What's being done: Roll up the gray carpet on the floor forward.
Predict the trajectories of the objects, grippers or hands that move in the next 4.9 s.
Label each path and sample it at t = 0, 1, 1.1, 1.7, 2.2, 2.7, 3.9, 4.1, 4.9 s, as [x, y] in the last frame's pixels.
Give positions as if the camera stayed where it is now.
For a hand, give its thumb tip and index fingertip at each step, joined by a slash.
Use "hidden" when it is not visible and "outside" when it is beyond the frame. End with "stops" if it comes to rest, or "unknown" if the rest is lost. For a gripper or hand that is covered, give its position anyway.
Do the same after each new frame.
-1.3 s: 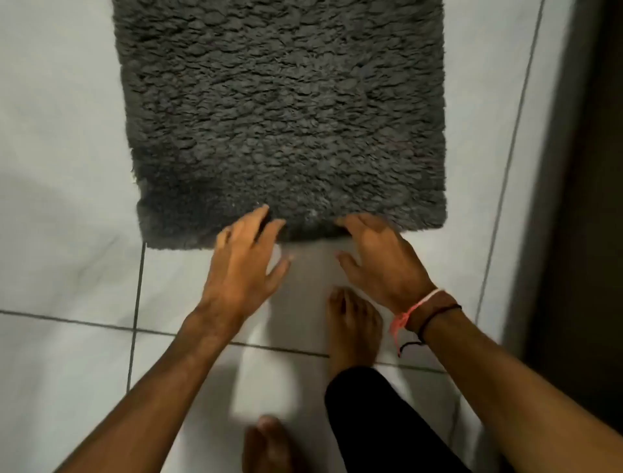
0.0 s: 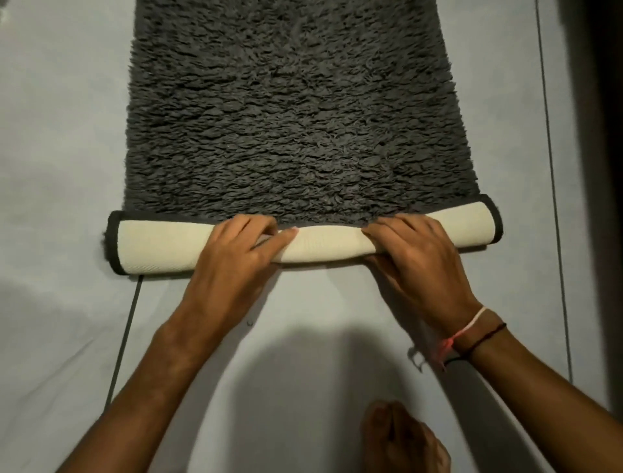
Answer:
gray shaggy carpet with cream backing: [300, 137] [295, 128] [297, 127] [295, 105] [297, 116] [300, 147] [299, 120] [294, 177] [309, 166]
left hand: [268, 259]/[284, 227] [250, 250]/[262, 205] [246, 250]/[261, 213] [256, 239]/[248, 160] [233, 219]/[259, 158] [245, 241]/[268, 169] [269, 188]/[298, 124] [271, 247]/[297, 181] [301, 158]/[291, 113]
right hand: [365, 253]/[369, 232] [359, 251]/[354, 202] [356, 252]/[349, 214] [342, 247]/[354, 167] [371, 225]/[353, 177] [365, 256]/[383, 204] [359, 160]/[385, 124] [359, 221]/[382, 184] [357, 198]/[382, 151]

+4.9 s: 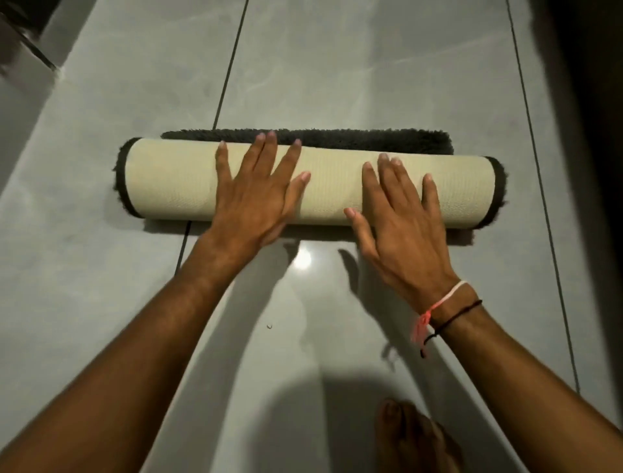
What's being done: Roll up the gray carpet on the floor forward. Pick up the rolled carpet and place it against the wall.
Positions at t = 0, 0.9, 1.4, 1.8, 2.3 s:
gray shaggy carpet with cream backing: [310, 182] [320, 191] [305, 216] outside hidden
left hand: [302, 175]/[292, 138] [291, 236]/[274, 190] [293, 254]/[289, 218] outside outside
right hand: [353, 208]/[372, 166] [414, 179]/[435, 172] [357, 121]/[369, 156] unknown

